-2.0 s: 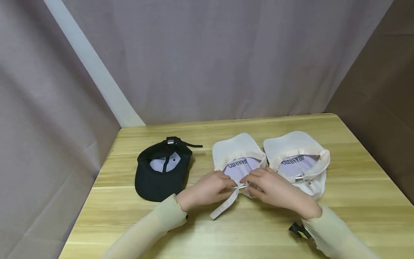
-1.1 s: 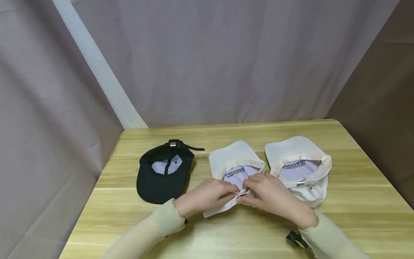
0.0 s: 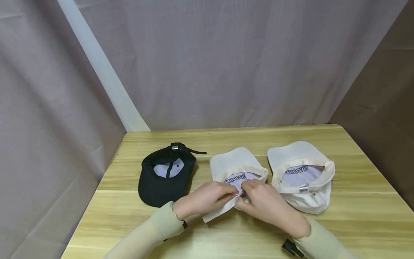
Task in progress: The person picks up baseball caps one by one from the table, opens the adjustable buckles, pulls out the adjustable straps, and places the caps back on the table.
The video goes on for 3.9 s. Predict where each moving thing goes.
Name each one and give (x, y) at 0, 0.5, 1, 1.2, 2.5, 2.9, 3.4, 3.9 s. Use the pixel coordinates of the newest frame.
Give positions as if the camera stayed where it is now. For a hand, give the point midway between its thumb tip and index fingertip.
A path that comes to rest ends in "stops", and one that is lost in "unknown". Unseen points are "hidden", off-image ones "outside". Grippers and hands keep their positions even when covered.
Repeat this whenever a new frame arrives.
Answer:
white Colorado baseball cap: (238, 176) (237, 176) (237, 176) (238, 176) (235, 182) (236, 185) (233, 189) (233, 191)
left hand: (242, 196) (241, 199) (243, 200) (243, 200) (238, 202) (236, 200) (234, 198) (233, 185)
right hand: (249, 196) (244, 201) (244, 201) (246, 201) (246, 202) (244, 201) (239, 201) (241, 190)

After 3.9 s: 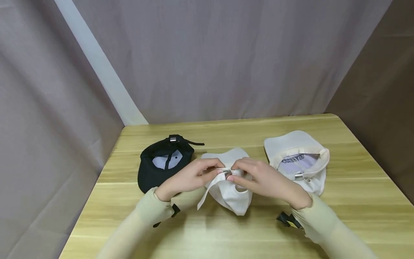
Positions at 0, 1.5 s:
left hand: (230, 174) (220, 173)
right hand: (238, 179) (243, 172)

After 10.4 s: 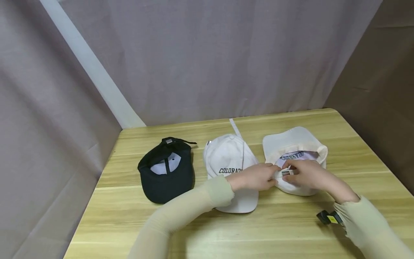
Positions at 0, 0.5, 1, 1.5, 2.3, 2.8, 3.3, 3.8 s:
white Colorado baseball cap: (295, 160) (295, 161) (289, 171) (284, 171) (282, 173) stops
left hand: (285, 175) (289, 161) (285, 175) (278, 167) (270, 171) (268, 173) (268, 168) (270, 170)
right hand: (288, 175) (294, 162) (291, 172) (284, 171) (275, 168) (277, 167) (274, 159) (275, 169)

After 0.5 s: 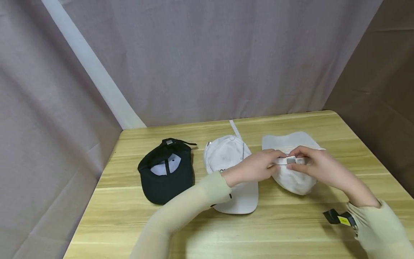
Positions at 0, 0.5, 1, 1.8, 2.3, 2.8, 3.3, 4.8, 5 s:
white Colorado baseball cap: (294, 163) (289, 172) (283, 172) (281, 174) (279, 174) (278, 173) (278, 174) (276, 179) (275, 179)
left hand: (289, 162) (284, 176) (277, 169) (269, 172) (267, 174) (268, 169) (269, 171) (269, 175) (267, 176)
right hand: (294, 163) (290, 173) (283, 172) (275, 169) (276, 169) (274, 161) (275, 170) (284, 172) (284, 173)

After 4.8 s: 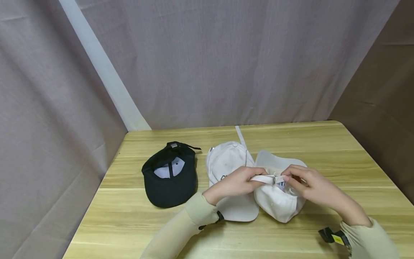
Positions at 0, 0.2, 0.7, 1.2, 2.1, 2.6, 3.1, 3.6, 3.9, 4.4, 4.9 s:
white Colorado baseball cap: (280, 186) (280, 186) (281, 185) (283, 185) (284, 187) (283, 188) (282, 189) (284, 188) (296, 189) (310, 188) (300, 181)
left hand: (273, 182) (271, 182) (271, 182) (271, 185) (271, 183) (265, 192) (256, 198) (260, 194) (264, 180) (266, 168) (271, 156)
right hand: (289, 180) (289, 180) (293, 176) (303, 173) (312, 171) (309, 175) (318, 183) (316, 191) (335, 173) (354, 152) (336, 147)

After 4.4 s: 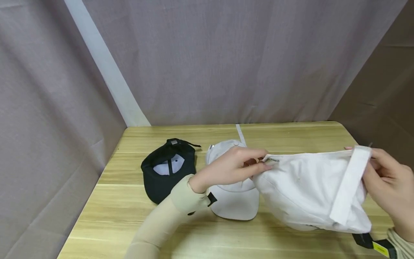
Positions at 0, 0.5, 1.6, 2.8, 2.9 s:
white Colorado baseball cap: (312, 189) (301, 181) (302, 190) (306, 193) (306, 193)
left hand: (268, 167) (272, 156) (286, 162) stops
right hand: (356, 154) (337, 148) (326, 157) (333, 153) (335, 148)

